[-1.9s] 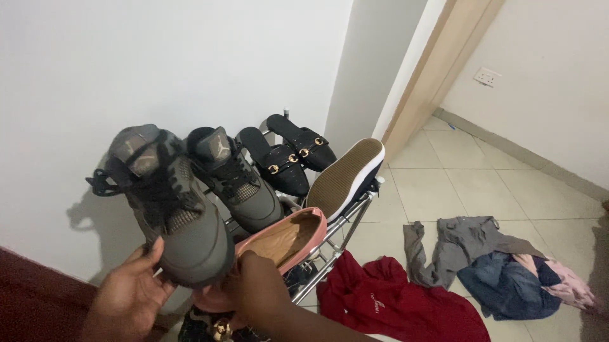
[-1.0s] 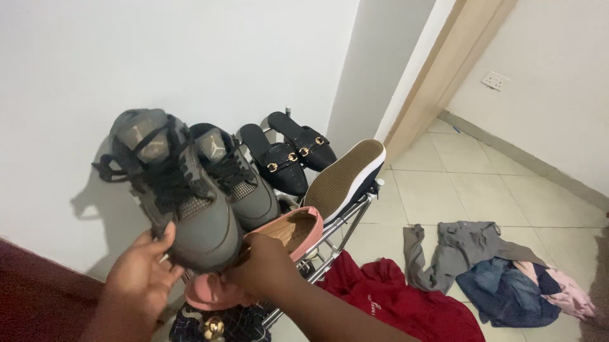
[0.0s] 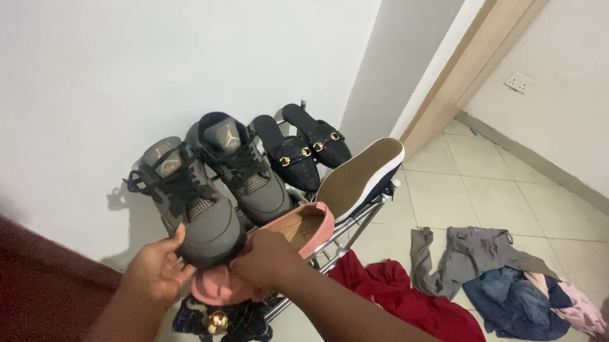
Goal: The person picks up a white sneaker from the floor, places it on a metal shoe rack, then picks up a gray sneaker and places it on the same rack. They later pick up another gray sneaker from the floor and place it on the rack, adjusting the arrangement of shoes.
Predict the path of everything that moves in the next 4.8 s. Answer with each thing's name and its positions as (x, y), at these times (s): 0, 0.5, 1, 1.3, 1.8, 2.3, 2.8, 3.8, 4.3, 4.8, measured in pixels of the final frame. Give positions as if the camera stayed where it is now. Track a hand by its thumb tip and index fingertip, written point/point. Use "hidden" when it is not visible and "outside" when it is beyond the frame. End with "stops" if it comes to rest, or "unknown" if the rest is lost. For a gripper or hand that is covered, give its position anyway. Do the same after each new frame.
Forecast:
gray sneaker with loose laces: (188, 204) (181, 200) (181, 202) (180, 202) (179, 200) (179, 200) (164, 199) (181, 205) (185, 196) (178, 197)
stacked pair of pink flats: (268, 249) (261, 251) (259, 257) (260, 257) (261, 258) (263, 251) (248, 243) stops
left hand: (179, 226)/(187, 234) (184, 229)/(183, 229) (183, 225)/(181, 228) (200, 238)/(162, 259) (207, 264)/(186, 268) (185, 237)/(163, 254) (176, 185)/(110, 190) (146, 175)/(124, 186) (152, 172)/(147, 186) (149, 175)/(142, 183)
right hand: (235, 266)/(244, 271) (235, 275)/(251, 274) (227, 274)/(242, 261) (232, 294)/(238, 264) (229, 284)/(243, 263) (212, 271)/(231, 246) (194, 232)/(210, 199) (180, 236)/(211, 191) (177, 230)/(209, 192) (174, 238)/(214, 186)

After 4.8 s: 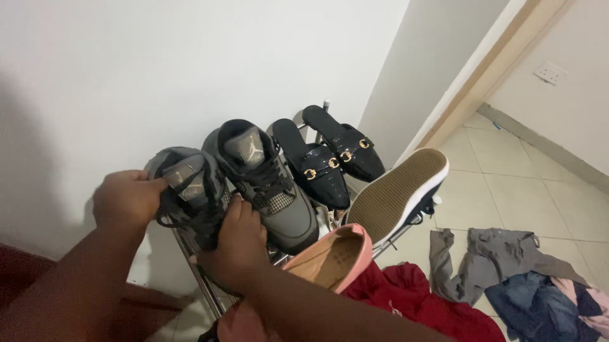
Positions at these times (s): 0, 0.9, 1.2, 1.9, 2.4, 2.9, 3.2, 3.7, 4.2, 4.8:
gray sneaker with loose laces: (198, 209) (204, 213) (204, 213) (204, 213) (204, 214) (222, 221) (225, 211) (202, 214) stops
gray sneaker: (266, 186) (266, 186) (266, 186) (266, 186) (276, 182) (256, 180) (262, 173) stops
stacked pair of pink flats: (300, 283) (320, 302) (326, 299) (324, 301) (335, 304) (335, 304) (335, 304) (335, 304) (321, 294) (314, 291)
left hand: (163, 182)/(156, 191) (243, 264)/(205, 281) (247, 274)/(193, 287) (270, 289)/(239, 292) (250, 261)/(196, 283) (278, 267)/(253, 257) (280, 264)/(259, 269) (295, 277)/(234, 249) (310, 294)/(285, 258) (299, 318)/(262, 253)
right hand: (194, 260)/(240, 195) outside/(267, 261) (319, 306)/(288, 266) (315, 311)/(293, 270) (318, 306)/(284, 263) (296, 231)/(295, 220) (299, 222)/(296, 212) (337, 212)/(330, 188) (356, 288)/(341, 220) (345, 296)/(359, 225)

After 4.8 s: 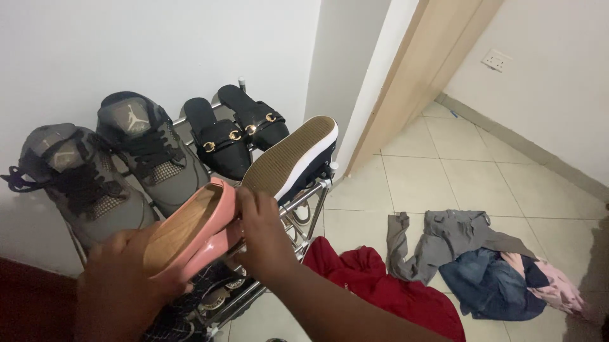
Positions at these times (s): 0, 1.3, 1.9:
left hand: (187, 281)/(154, 225) (198, 275)/(154, 219) (183, 234)/(171, 202)
right hand: (227, 257)/(235, 191) (239, 234)/(245, 244) (245, 193)/(245, 199)

